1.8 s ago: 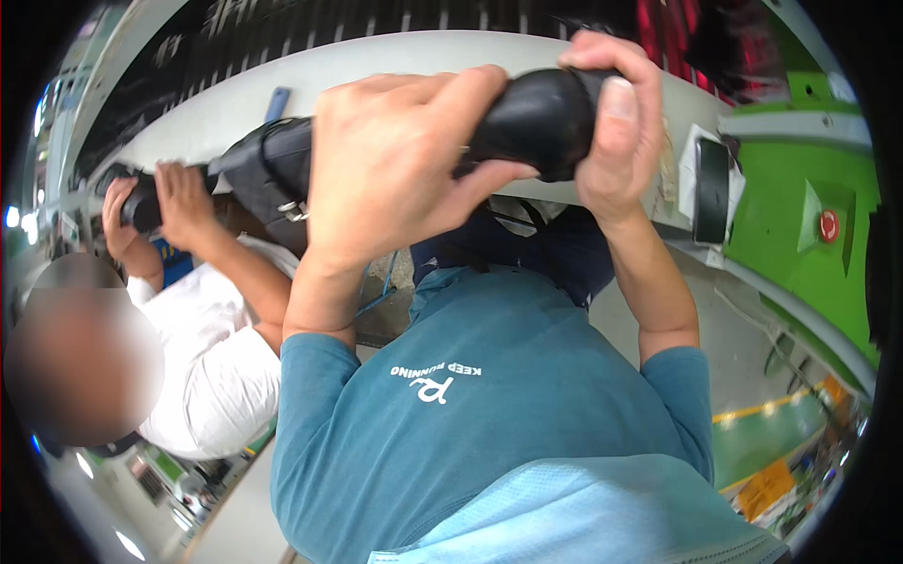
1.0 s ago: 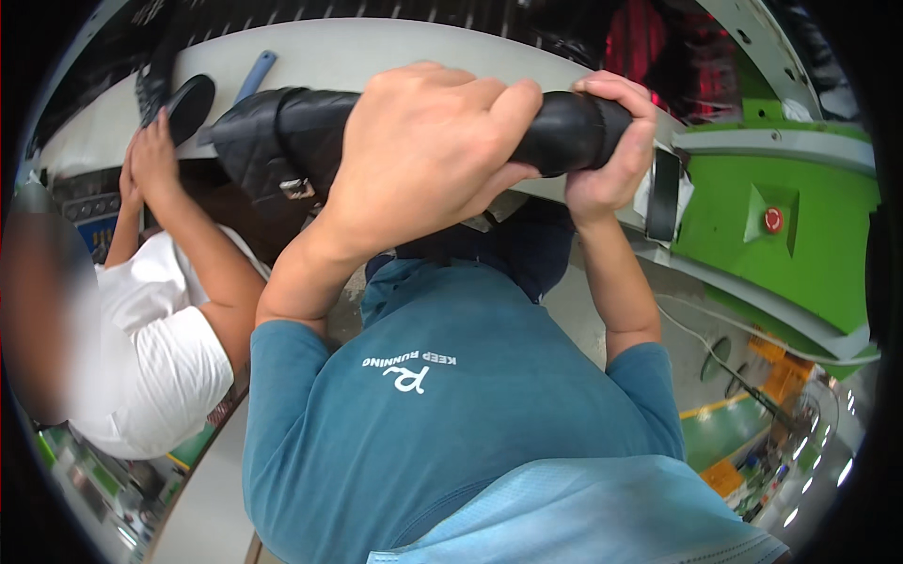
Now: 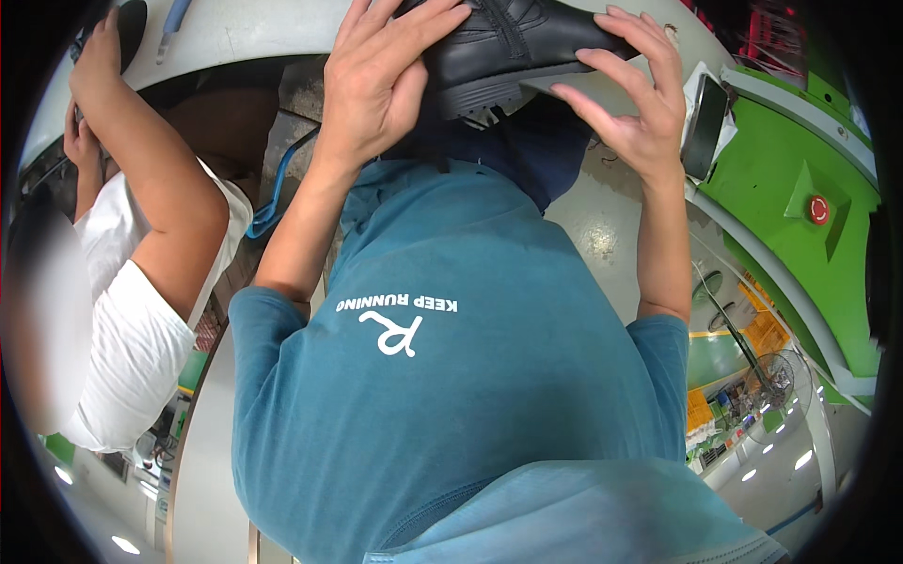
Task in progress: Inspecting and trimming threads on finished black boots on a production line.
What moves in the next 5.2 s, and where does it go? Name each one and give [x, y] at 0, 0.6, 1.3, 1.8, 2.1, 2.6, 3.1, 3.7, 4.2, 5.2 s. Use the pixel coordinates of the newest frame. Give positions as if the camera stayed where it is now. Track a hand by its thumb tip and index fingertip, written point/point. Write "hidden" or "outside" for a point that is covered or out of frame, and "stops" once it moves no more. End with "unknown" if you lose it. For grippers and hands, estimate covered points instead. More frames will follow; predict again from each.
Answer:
black quilted tall boot with buckles: [487, 35] [508, 38] [582, 29] [477, 21] [492, 21] outside outside outside outside hidden
left hand: [436, 43]/[486, 1] [498, 65]/[479, 16] [541, 111]/outside [441, 72]/[439, 16] [504, 75]/[468, 9] [490, 22]/outside [483, 31]/outside [478, 83]/[479, 46] outside unknown
right hand: [563, 89]/[587, 49] [554, 74]/[582, 30] unknown

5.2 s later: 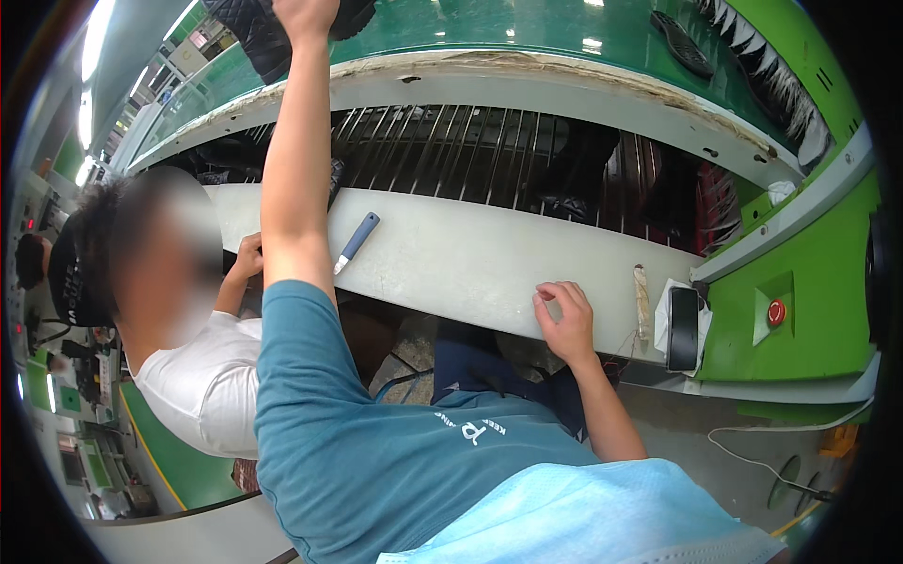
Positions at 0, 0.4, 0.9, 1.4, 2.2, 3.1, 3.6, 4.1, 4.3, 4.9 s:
black quilted tall boot with buckles: [313, 208] [313, 208] [313, 208] [313, 208] [313, 208] [313, 208] [313, 208] [313, 208] [313, 208] [244, 194]
left hand: outside [358, 11]/[322, 2] [537, 219]/[541, 216] [537, 220]/[543, 219] [537, 220]/[544, 218] [537, 219]/[543, 217] [538, 219]/[544, 218] [535, 210]/[540, 205] [466, 173]/[450, 159] [249, 192]/[242, 198]

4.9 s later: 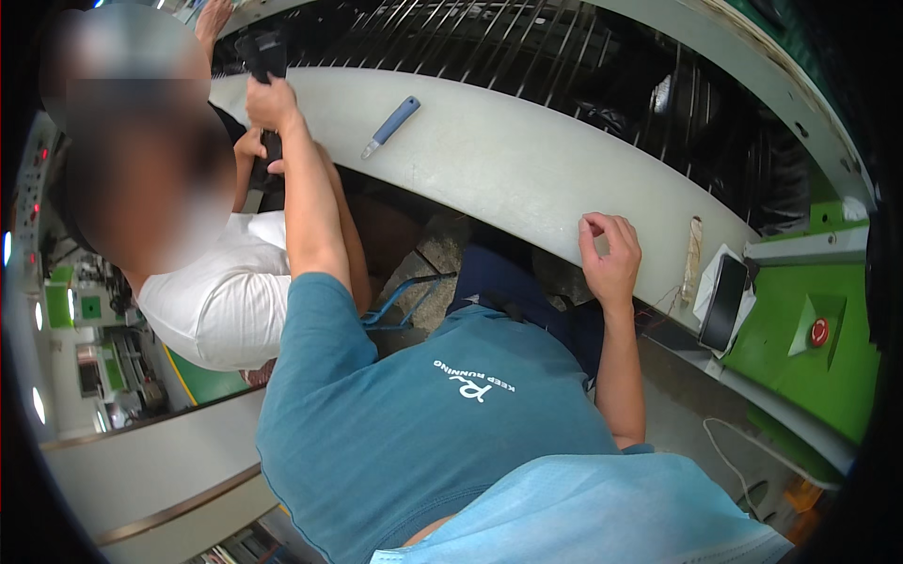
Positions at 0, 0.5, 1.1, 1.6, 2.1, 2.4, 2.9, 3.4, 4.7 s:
black quilted tall boot with buckles: [265, 78] [276, 47] [570, 209] [616, 206] [623, 217] [617, 214] [676, 340] [670, 363] [638, 230]
left hand: [270, 76]/[262, 82] [256, 31]/[249, 29] [610, 132]/[614, 117] [515, 245]/[513, 173] [523, 253]/[529, 198] [516, 250]/[526, 193] [532, 269]/[554, 256] [534, 285]/[559, 269] [545, 279]/[537, 206]
right hand: [588, 224]/[592, 220] [585, 225]/[589, 222] [542, 233]/[566, 173] [624, 225]/[658, 176] [610, 242]/[642, 190] [605, 244]/[638, 193] [623, 325]/[649, 247] [633, 326]/[633, 279] [595, 276]/[629, 188]

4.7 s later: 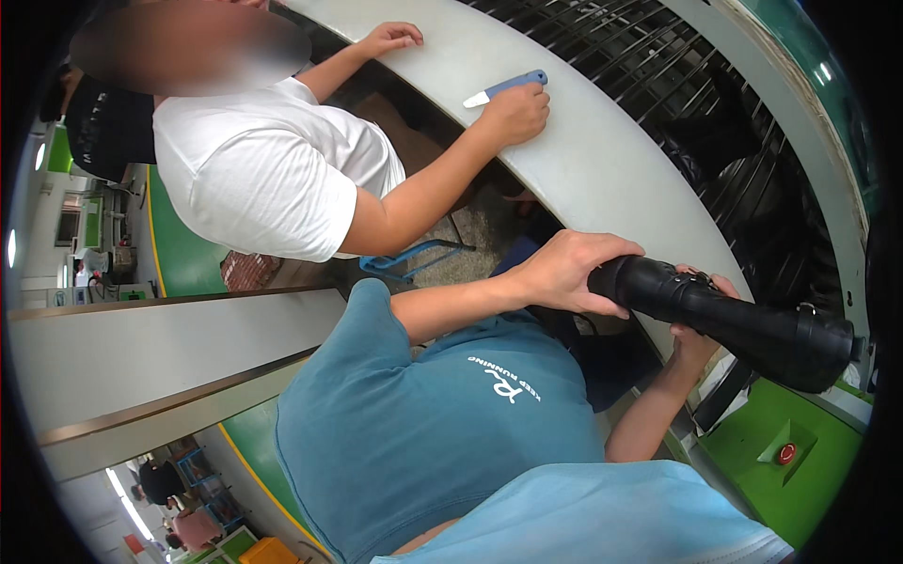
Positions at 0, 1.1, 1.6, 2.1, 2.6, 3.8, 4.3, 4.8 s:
left hand: [619, 316]/[643, 249] outside outside [669, 251]/[684, 228] [676, 246]/[687, 225] outside [656, 80]/[652, 77] [668, 156]/[665, 150]
right hand: [665, 335]/[717, 273] [682, 282]/[692, 272] [683, 281]/[688, 275] [689, 282]/[691, 278] [690, 276]/[693, 273] [691, 271]/[692, 270] [690, 275]/[692, 273] [683, 278]/[685, 276]

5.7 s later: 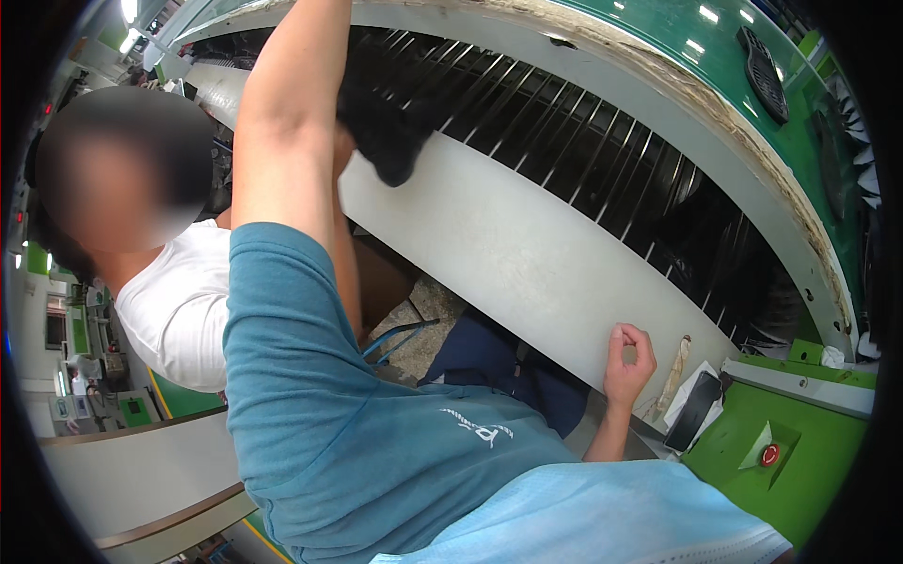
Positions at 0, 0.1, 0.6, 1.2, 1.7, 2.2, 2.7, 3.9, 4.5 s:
black quilted tall boot with buckles: hidden hidden [396, 207] [566, 205] [549, 262] [531, 319] [562, 286] [392, 253] [423, 227]
left hand: outside outside [385, 131]/[359, 93] [418, 199]/[432, 189] [427, 231]/[430, 211] [402, 210]/[424, 228] [396, 239]/[413, 214] [457, 305]/[434, 278] [477, 298]/[456, 273]
right hand: [618, 331]/[621, 328] [618, 330]/[621, 327] [559, 290]/[596, 229] [500, 234]/[533, 170] [489, 280]/[517, 198] [486, 296]/[495, 239] [490, 282]/[504, 216] [409, 128]/[393, 89] [557, 268]/[553, 251]

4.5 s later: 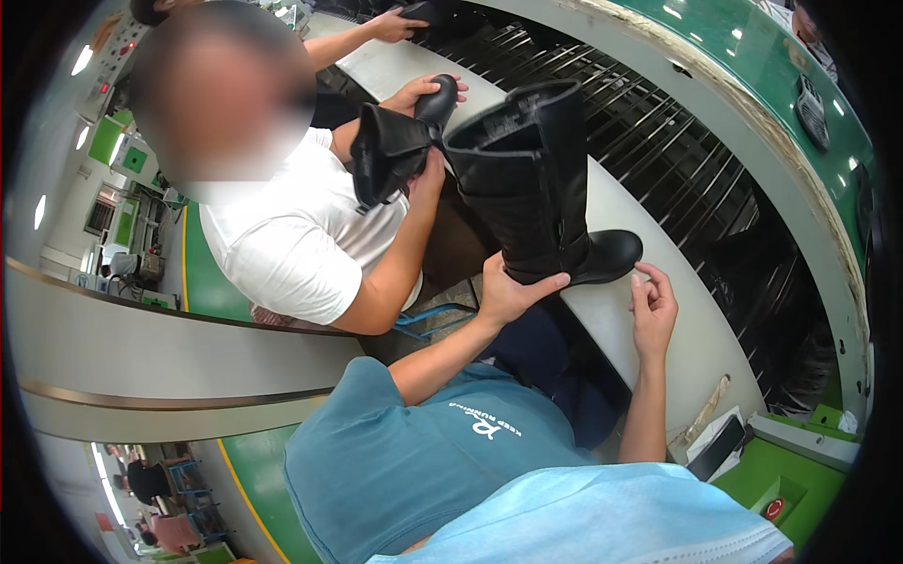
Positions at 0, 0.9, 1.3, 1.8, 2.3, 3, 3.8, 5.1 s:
black quilted tall boot with buckles: [536, 197] [563, 174] [617, 23] hidden hidden hidden hidden hidden
black tall boot: [734, 275] [734, 275] [734, 275] [734, 275] [734, 275] [734, 275] [734, 275] [740, 338]
left hand: [566, 275]/[553, 248] [597, 226]/[593, 205] [680, 15]/outside unknown
right hand: [637, 274]/[637, 259] [618, 330]/[604, 301] [604, 323]/[608, 311] [600, 332]/[604, 321] [598, 335]/[602, 325] [611, 327]/[611, 321] [711, 283]/[745, 255] [783, 368]/[777, 335]

